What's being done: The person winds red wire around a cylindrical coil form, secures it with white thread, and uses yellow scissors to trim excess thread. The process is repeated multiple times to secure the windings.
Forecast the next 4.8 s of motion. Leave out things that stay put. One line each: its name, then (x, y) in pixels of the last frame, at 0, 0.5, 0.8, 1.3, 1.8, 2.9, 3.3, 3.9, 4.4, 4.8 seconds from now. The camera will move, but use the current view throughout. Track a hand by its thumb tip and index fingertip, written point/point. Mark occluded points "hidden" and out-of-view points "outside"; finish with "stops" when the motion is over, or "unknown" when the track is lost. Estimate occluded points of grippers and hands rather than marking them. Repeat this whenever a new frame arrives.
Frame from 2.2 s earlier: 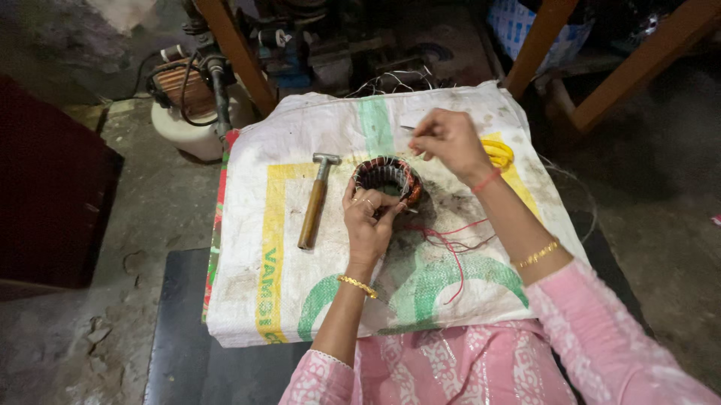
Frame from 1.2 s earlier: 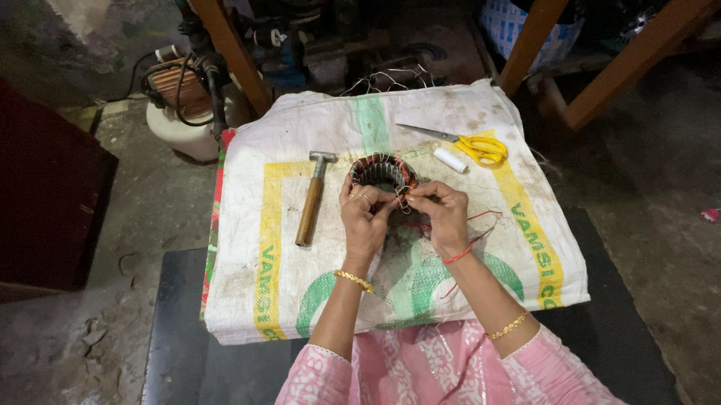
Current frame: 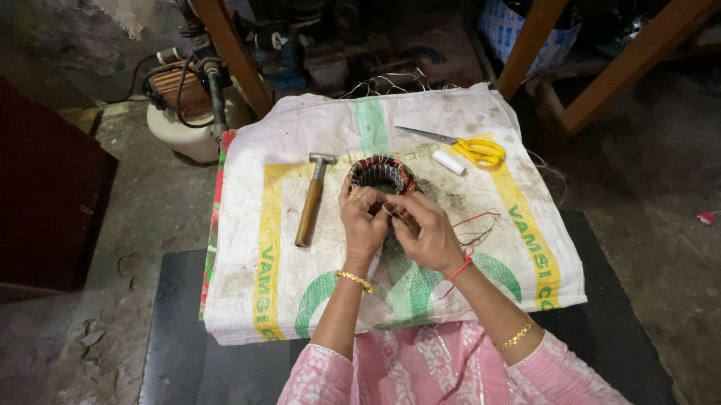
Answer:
white thread strand: (389, 208) (387, 205) (390, 209) (388, 202) (385, 204) (413, 201) (416, 194) (433, 208) (404, 199) (403, 197)
right hand: (398, 221)/(389, 197) (388, 214)/(388, 195) (397, 205)/(395, 197) (399, 211)/(393, 199) (386, 208)/(391, 200) (440, 190)/(445, 194) (450, 166)/(454, 173) (479, 231)/(487, 234) (406, 214)/(420, 194) (413, 202)/(412, 208)

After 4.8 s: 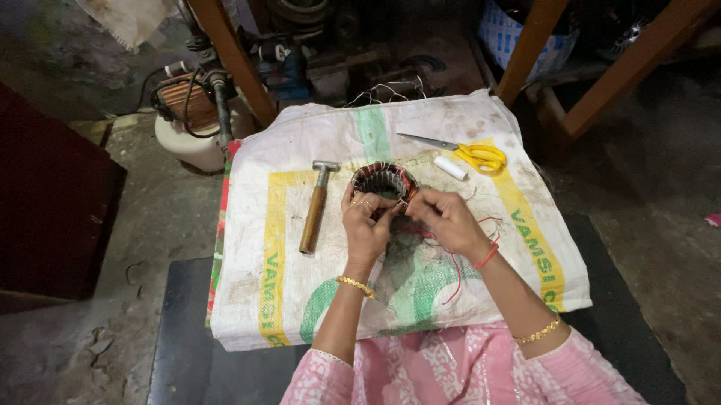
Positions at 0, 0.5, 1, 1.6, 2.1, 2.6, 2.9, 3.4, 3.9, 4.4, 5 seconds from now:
right hand: (414, 207)/(413, 213) (419, 216)/(428, 212) (409, 172)/(403, 189) (392, 169)/(395, 184) (430, 195)/(422, 207) (384, 163)/(387, 178) (412, 207)/(411, 216) (421, 177)/(417, 191) (406, 185)/(406, 198) (426, 215)/(422, 222) (416, 165)/(411, 181)

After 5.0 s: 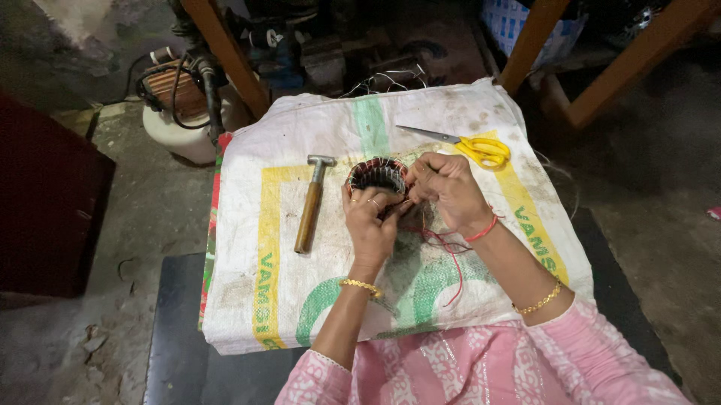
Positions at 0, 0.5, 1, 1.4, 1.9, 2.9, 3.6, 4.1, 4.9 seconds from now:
yellow-handled scissors: (464, 143) (464, 143) (464, 143) (464, 143) (464, 143) (464, 143) (464, 143) (460, 135) (508, 254)
white thread strand: (407, 194) (428, 210) (452, 224) (450, 203) (465, 171) (442, 182) (456, 171) stops
right hand: (417, 164)/(411, 181) (486, 189)/(477, 201) (502, 215)/(498, 221) (503, 211)/(499, 211) (504, 199)/(499, 183) (483, 221)/(475, 210) (499, 147)/(507, 144) (483, 157)/(473, 140) (534, 277)/(516, 264)

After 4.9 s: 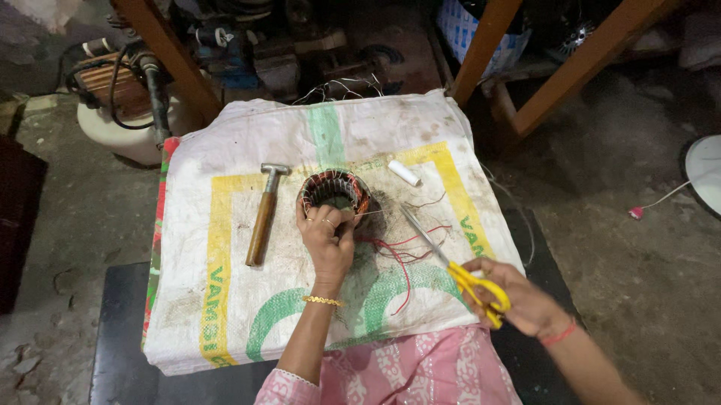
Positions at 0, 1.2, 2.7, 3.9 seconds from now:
yellow-handled scissors: (453, 268) (431, 251) (429, 242) (414, 256)
white thread strand: (383, 210) (383, 210) (383, 210) (364, 228)
right hand: (477, 289)/(462, 276) (445, 263)/(444, 275) (444, 250)/(433, 262) (447, 274)/(432, 280)

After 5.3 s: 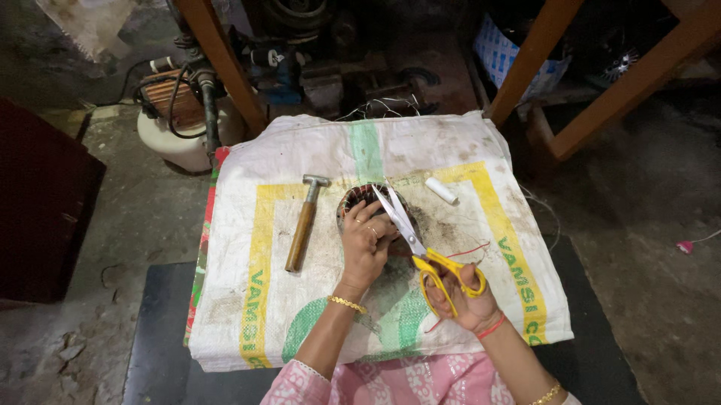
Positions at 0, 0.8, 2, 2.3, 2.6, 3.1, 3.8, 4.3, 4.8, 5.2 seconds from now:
yellow-handled scissors: (422, 255) (414, 249) (422, 235) (424, 235) (425, 226) (425, 233) (539, 315) (468, 245) (479, 253) (479, 253)
white thread strand: (397, 231) hidden (402, 227) (402, 227) (403, 226) (404, 227) (409, 237) (404, 236) (401, 232) (414, 229)
right hand: (474, 270)/(430, 281) (470, 266)/(422, 282) (461, 267)/(422, 263) (456, 272)/(423, 266) (450, 268)/(416, 257) (442, 272)/(419, 264) (577, 375)/(558, 328) (472, 289)/(491, 260) (405, 221)/(401, 217) (439, 202)/(437, 205)

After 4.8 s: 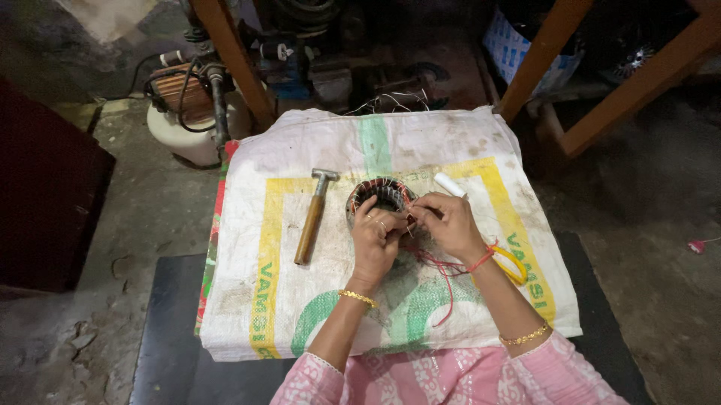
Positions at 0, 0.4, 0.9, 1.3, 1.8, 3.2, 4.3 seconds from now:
white thread strand: (410, 224) (424, 221) (435, 216) (450, 224) (422, 231) (420, 229) (409, 213)
right hand: (414, 213)/(410, 209) (449, 194)/(447, 197) (533, 183)/(523, 189) (522, 187)/(519, 195) (439, 241)/(438, 237) (434, 226)/(433, 226) (418, 213)/(409, 200)

